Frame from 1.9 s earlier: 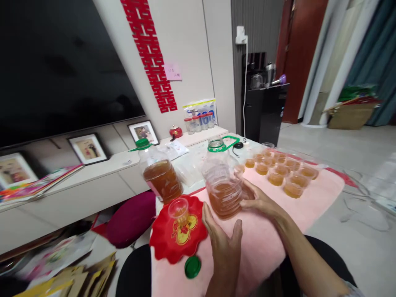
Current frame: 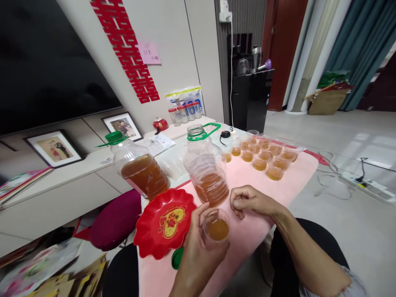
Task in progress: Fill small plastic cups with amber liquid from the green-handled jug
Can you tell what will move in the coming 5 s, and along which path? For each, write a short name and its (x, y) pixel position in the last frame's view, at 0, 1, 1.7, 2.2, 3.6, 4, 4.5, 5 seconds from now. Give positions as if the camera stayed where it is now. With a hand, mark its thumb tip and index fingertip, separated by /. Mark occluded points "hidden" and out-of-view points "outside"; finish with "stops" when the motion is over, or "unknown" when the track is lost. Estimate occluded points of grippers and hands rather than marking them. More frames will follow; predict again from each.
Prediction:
small clear plastic cup: (216, 229) (234, 215) (234, 173) (236, 163) stops
left hand: (225, 238)/(206, 206) (238, 229)/(215, 202) (230, 227)/(215, 211) (226, 228)/(217, 212) (229, 228)/(220, 212) (229, 228)/(220, 213) (215, 224)/(211, 207) (184, 168)/(186, 158)
right hand: (231, 206)/(236, 210) (233, 201)/(241, 207) (239, 162)/(237, 166) (240, 154)/(239, 157) (241, 153)/(239, 156) (241, 154)/(239, 157) (233, 166)/(232, 171) (229, 170)/(230, 175)

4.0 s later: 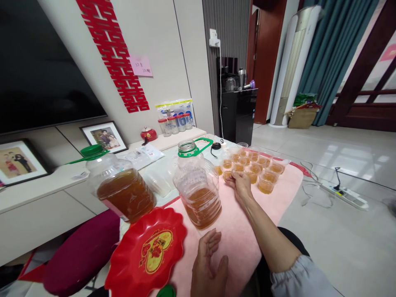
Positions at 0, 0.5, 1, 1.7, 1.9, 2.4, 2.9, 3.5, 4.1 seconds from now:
small clear plastic cup: hidden hidden hidden hidden hidden hidden hidden (145, 200) (153, 231)
left hand: (223, 254)/(212, 234) (207, 250)/(203, 229) (173, 184)/(175, 172) (169, 181)/(168, 176) (173, 184)/(172, 182) (173, 190)/(172, 189) (176, 188)/(170, 189) (154, 206)/(149, 210) (150, 242)/(149, 241)
right hand: (232, 167)/(230, 170) (225, 179)/(224, 185) (221, 184)/(222, 190) stops

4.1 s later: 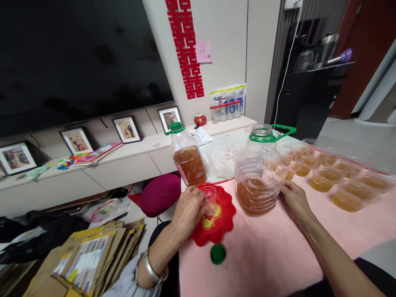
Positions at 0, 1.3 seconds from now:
left hand: (205, 206)/(204, 205) (267, 215)/(232, 183)
right hand: (274, 179)/(274, 185) (274, 181)/(269, 179)

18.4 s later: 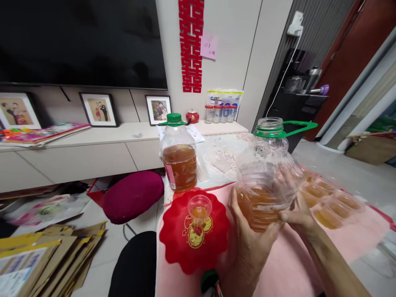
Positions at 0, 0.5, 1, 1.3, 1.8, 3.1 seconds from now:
open clear jug with green handle: (266, 177) (254, 179) (258, 180) stops
small clear plastic cup: (199, 211) (199, 211) (199, 211) (199, 211) hidden (260, 254)
left hand: (279, 221)/(234, 190) (254, 213)/(226, 188) unknown
right hand: (279, 209)/(278, 167) (265, 206)/(260, 168) (267, 208)/(260, 172) (272, 211)/(265, 177) (279, 217)/(270, 193) (274, 242)/(276, 251)

